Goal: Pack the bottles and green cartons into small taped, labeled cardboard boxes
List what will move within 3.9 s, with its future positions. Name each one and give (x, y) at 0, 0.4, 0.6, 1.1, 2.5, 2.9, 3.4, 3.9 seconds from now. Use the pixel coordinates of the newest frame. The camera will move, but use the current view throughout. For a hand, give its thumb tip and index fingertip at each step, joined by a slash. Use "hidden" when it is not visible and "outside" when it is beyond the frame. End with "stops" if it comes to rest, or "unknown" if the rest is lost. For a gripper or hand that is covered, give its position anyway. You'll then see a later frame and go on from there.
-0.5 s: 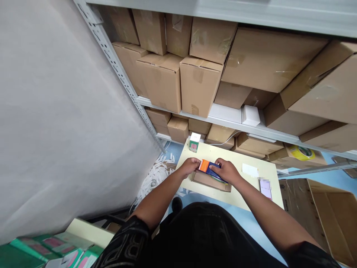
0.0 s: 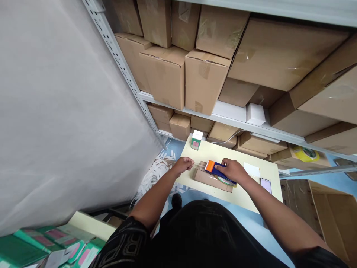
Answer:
orange and blue tape dispenser: (218, 170) (213, 172) (213, 172) (214, 173) (249, 182) (248, 191) (245, 184) (249, 186)
small cardboard box: (213, 180) (213, 180) (212, 181) (216, 182) (226, 176) (224, 176) (225, 175) (221, 173)
left hand: (196, 162)/(193, 163) (195, 167)/(194, 168) (199, 168)/(197, 168) (201, 186)/(208, 164) (201, 184)/(207, 161) (201, 184)/(207, 160) (207, 178)/(204, 159) (203, 159)/(203, 167)
right hand: (216, 166)/(222, 168) (211, 170)/(218, 170) (211, 169)/(218, 169) (210, 169)/(217, 169) (243, 178)/(248, 178) (239, 181)/(246, 185) (242, 186)/(242, 184) (236, 169)/(229, 174)

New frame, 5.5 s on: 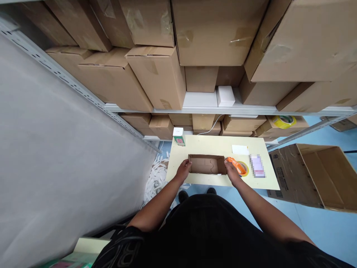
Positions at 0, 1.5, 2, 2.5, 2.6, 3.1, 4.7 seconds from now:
small cardboard box: (207, 165) (201, 162) (175, 189) outside outside outside outside
left hand: (191, 162)/(191, 161) (188, 172)/(186, 163) (162, 215)/(158, 207) outside outside outside outside
right hand: (225, 161)/(221, 163) (220, 161)/(216, 160) (187, 173)/(186, 173) (137, 248)/(146, 242) outside/(136, 261) outside outside

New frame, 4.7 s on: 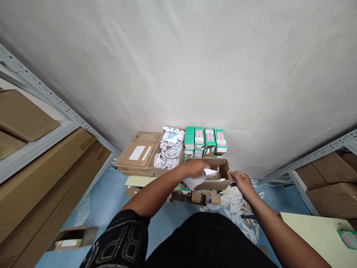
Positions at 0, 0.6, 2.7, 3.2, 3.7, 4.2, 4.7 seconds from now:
small cardboard box: (212, 175) (215, 181) outside outside outside stops
green and white carton: (349, 238) (349, 238) (349, 238) outside (347, 220) outside outside
crumpled white paper: (199, 178) (217, 179) outside outside outside outside hidden
left hand: (205, 173)/(210, 173) (216, 171)/(220, 170) outside outside outside outside outside
right hand: (232, 172)/(228, 174) (239, 180)/(235, 183) unknown

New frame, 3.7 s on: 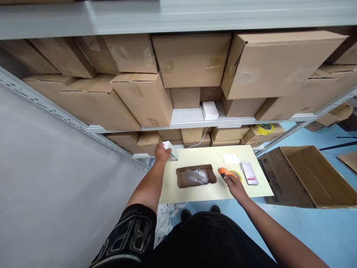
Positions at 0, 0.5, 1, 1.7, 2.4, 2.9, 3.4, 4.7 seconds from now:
small cardboard box: (196, 176) (196, 176) (196, 176) (196, 176) (195, 177) (197, 179) (169, 229) outside
green and white carton: (170, 151) (180, 153) (198, 174) (197, 174) (197, 173) (193, 176) (170, 206) outside
left hand: (169, 149)/(164, 145) (166, 156)/(161, 158) (183, 178)/(180, 179) (184, 183)/(182, 180) (184, 182)/(181, 178) (185, 191)/(181, 190) (156, 264)/(156, 251) unknown
right hand: (225, 176)/(223, 179) (214, 162)/(212, 163) (212, 172)/(214, 176) (213, 174)/(214, 174) (213, 175)/(215, 176) (211, 174)/(212, 173) (184, 198)/(185, 194) outside

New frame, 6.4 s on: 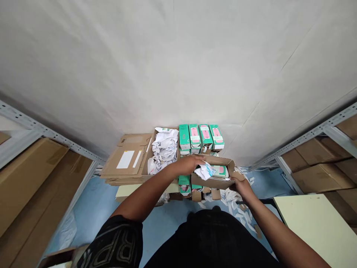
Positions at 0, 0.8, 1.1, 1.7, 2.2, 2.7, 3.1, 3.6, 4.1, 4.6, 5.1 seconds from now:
small cardboard box: (213, 173) (232, 186) (254, 194) (333, 236) outside outside outside outside outside outside outside
green and white carton: (217, 172) (234, 187) (251, 193) (315, 229) (340, 250) (350, 251) (349, 250) (355, 254) stops
crumpled paper with blue print: (204, 171) (235, 188) (274, 199) (348, 234) outside outside outside outside stops
left hand: (200, 166)/(208, 166) (222, 188)/(229, 186) (250, 186)/(255, 192) (320, 217)/(309, 207) (337, 225)/(330, 218) (356, 225)/(343, 223) (354, 223)/(340, 220) outside/(350, 222) outside (353, 235)/(350, 235) (354, 233)/(351, 229)
right hand: (229, 177)/(229, 177) (253, 198)/(252, 195) (277, 209)/(275, 207) outside/(349, 262) outside unknown

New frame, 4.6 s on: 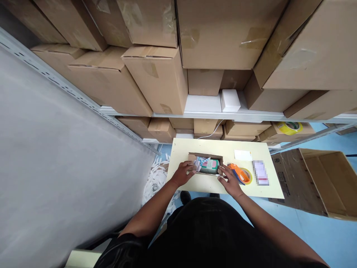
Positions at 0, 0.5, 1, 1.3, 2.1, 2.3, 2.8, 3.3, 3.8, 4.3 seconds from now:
orange and blue tape dispenser: (240, 174) (240, 174) (240, 174) (240, 174) (240, 174) (240, 174) (240, 174) (239, 173) (238, 173) (217, 157)
left hand: (195, 172)/(196, 169) (194, 167)/(193, 163) (194, 164)/(188, 152) (194, 163)/(188, 148) (191, 162)/(192, 154) (191, 162)/(193, 160) (195, 164)/(200, 161) (198, 164)/(200, 161) (198, 164)/(201, 162) (198, 165)/(200, 166)
right hand: (219, 177)/(218, 168) (218, 171)/(218, 165) (218, 167)/(222, 162) (218, 166)/(220, 160) (217, 166)/(216, 160) (217, 166)/(216, 162) (217, 166)/(217, 160) (232, 174)/(233, 171) (238, 177)/(239, 173) (217, 157)/(222, 158)

